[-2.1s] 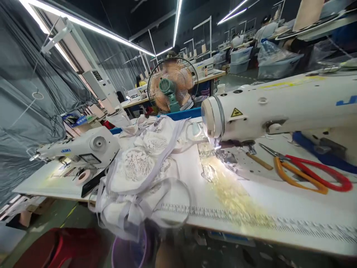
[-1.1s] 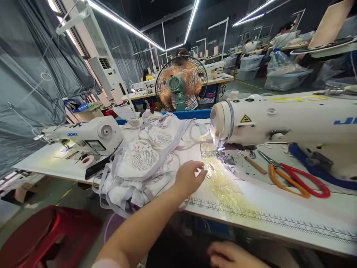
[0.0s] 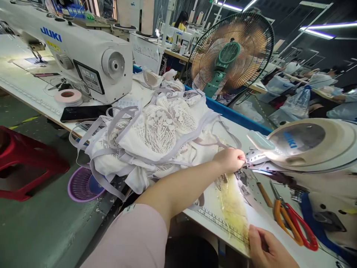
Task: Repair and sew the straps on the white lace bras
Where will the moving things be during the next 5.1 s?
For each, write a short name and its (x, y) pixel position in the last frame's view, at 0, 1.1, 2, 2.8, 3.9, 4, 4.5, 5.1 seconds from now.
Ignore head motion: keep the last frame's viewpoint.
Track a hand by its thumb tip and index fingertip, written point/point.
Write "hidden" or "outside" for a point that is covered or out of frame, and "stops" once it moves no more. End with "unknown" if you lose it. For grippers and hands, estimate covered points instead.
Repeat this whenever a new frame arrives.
thin pale sewing thread: (246, 161) (240, 167) (260, 185) (313, 208) (247, 180) (246, 177) (238, 168) (252, 184)
left hand: (241, 162)/(243, 164) (237, 167)/(237, 166) (269, 186)/(246, 180) (260, 180)/(241, 176) (247, 180)/(234, 176) (242, 180)/(233, 177) (231, 164)/(235, 157) (255, 186)/(259, 176)
right hand: (249, 226)/(248, 232) (253, 228)/(248, 234) (264, 186)/(257, 184) outside (259, 180)/(254, 183) (255, 179)/(252, 184) (248, 178)/(239, 177) (252, 187)/(239, 189)

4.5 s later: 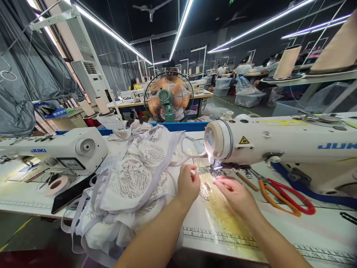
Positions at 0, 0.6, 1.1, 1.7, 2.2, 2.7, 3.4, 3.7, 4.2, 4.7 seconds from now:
thin pale sewing thread: (205, 177) (217, 187) (214, 182) (213, 170) stops
left hand: (198, 177)/(197, 170) (217, 188)/(218, 177) (213, 183)/(212, 186) (209, 172)/(212, 171) (210, 172)/(212, 173) (210, 172)/(212, 173) (211, 171)/(211, 173) (208, 171)/(209, 169) (206, 169)/(212, 170) (212, 174)/(215, 172)
right hand: (215, 183)/(213, 184) (216, 190)/(214, 197) (215, 184)/(218, 189) (215, 173)/(220, 180) (218, 173)/(221, 182) (218, 173)/(221, 182) (218, 173)/(220, 182) (217, 173)/(218, 181) stops

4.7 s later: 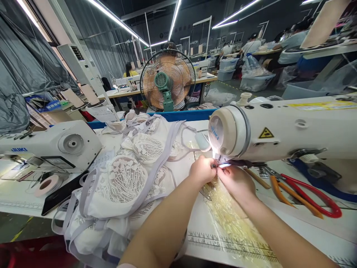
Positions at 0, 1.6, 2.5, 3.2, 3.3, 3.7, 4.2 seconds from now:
thin pale sewing thread: (217, 167) (195, 154) (214, 164) (205, 158) (205, 159) (198, 153) (204, 157)
left hand: (214, 169)/(218, 167) (177, 148)/(176, 146) (216, 170)/(212, 168) (202, 159)/(203, 163) (201, 159)/(202, 161) (192, 155)/(197, 156) (198, 160)/(202, 161)

